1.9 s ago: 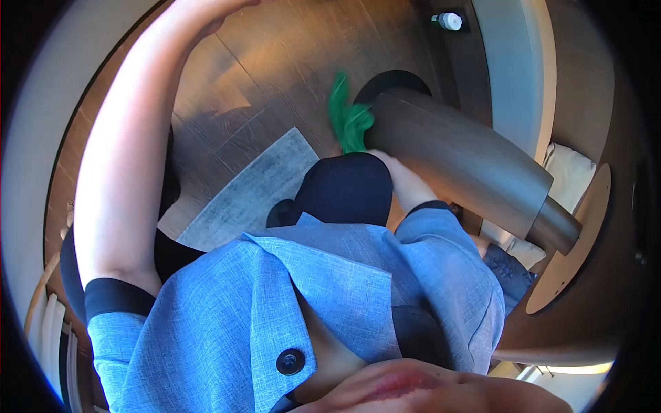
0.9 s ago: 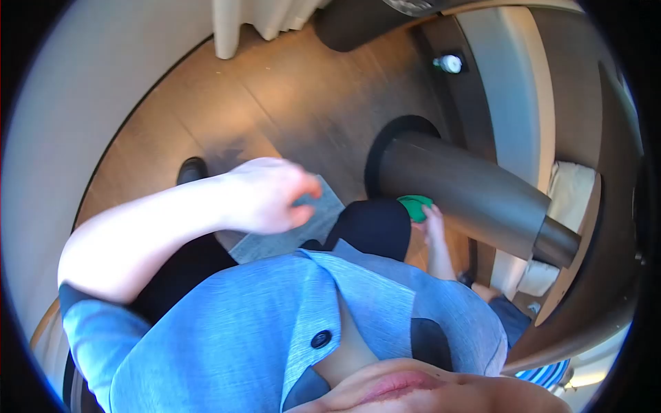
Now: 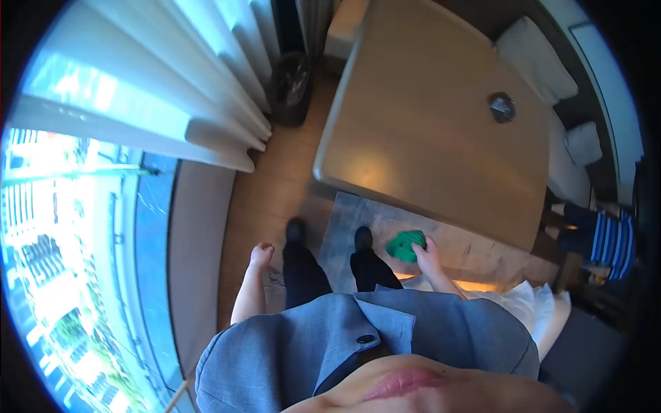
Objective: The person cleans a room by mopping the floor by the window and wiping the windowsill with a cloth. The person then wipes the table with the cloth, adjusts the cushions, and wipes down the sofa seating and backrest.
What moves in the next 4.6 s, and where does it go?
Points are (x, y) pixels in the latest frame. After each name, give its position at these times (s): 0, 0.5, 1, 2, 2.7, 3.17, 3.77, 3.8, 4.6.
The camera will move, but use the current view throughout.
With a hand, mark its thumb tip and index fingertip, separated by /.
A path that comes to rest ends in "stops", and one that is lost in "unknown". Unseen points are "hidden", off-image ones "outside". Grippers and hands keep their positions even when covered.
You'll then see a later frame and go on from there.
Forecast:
green cloth: (406, 245) (485, 304) (544, 299) (581, 206) (571, 170) (574, 172) (580, 147) (580, 142) (483, 28)
left hand: (272, 245)/(270, 244) (411, 225)/(406, 223) (544, 242)/(540, 241) (577, 209)/(572, 205) (569, 169)/(564, 169) (566, 165)/(563, 163) (577, 141)/(575, 141) (579, 138)/(578, 138) (554, 149)/(560, 154)
right hand: (413, 241)/(417, 235) (497, 316)/(497, 313) (550, 301)/(548, 299) (587, 239)/(584, 231) (581, 185)/(577, 180) (586, 181)/(581, 176) (585, 154)/(582, 139) (584, 150)/(581, 135) (494, 42)/(486, 34)

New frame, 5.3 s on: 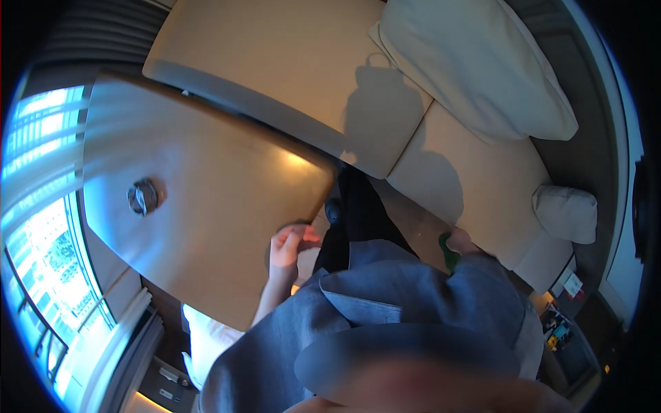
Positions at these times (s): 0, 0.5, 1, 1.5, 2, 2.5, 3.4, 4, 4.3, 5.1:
green cloth: (448, 251) (361, 45) (311, 36) (285, 34) (489, 244) hidden (540, 214) (540, 139) (527, 237) (510, 271)
right hand: (448, 238)/(448, 233) (398, 71)/(400, 58) unknown

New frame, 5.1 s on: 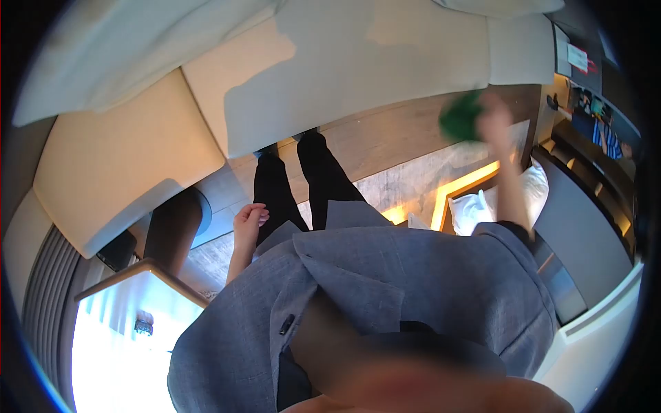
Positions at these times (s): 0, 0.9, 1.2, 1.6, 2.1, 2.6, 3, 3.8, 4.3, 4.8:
green cloth: (462, 118) (532, 77) (508, 98) (484, 118) (419, 24) (486, 167) (481, 105) hidden hidden hidden
beige cushion: (501, 6) (501, 6) (501, 6) (501, 6) (501, 6) (501, 6) (501, 6) (536, 8) (531, 2) outside
left hand: (258, 209)/(264, 205) (315, 128)/(317, 132) (338, 55)/(336, 62) (335, 55)/(333, 62) (333, 55)/(331, 62) (338, 58)/(335, 65) outside (541, 18)/(535, 1) (532, 6)/outside unknown
right hand: (488, 117)/(486, 110) (545, 88)/(552, 83) (485, 41)/(490, 37) (489, 114)/(490, 113) (413, 56)/(408, 39) (461, 184)/(460, 174) (493, 128)/(497, 112) unknown

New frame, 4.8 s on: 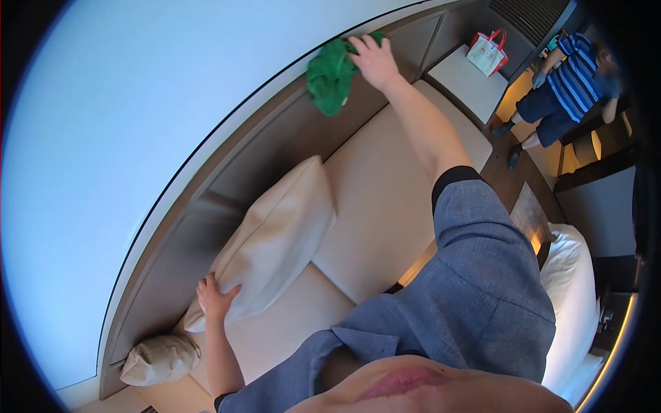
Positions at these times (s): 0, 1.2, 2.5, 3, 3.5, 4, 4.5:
green cloth: (333, 74) (402, 217) outside outside outside outside outside
beige cushion: (271, 244) (315, 256) (271, 216) stops
left hand: (237, 288)/(214, 274) (307, 243)/(291, 253) outside outside outside outside outside
right hand: (361, 60)/(351, 55) (404, 209)/(394, 198) outside outside (216, 390)/(207, 388) (215, 396)/(207, 394) (211, 400)/(204, 396)

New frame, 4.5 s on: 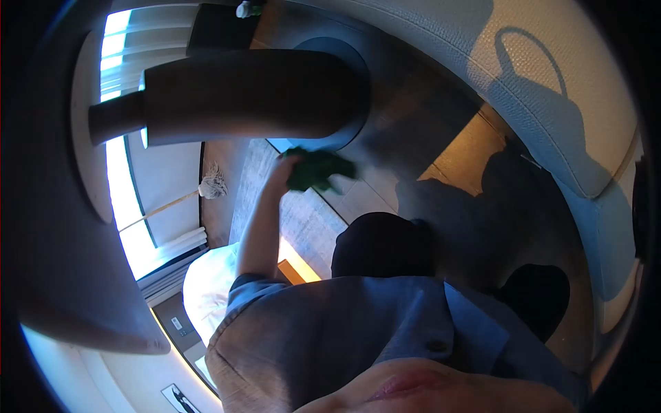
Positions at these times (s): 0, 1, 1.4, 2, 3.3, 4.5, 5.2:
green cloth: (318, 169) (310, 153) (308, 148) (388, 168) hidden hidden hidden

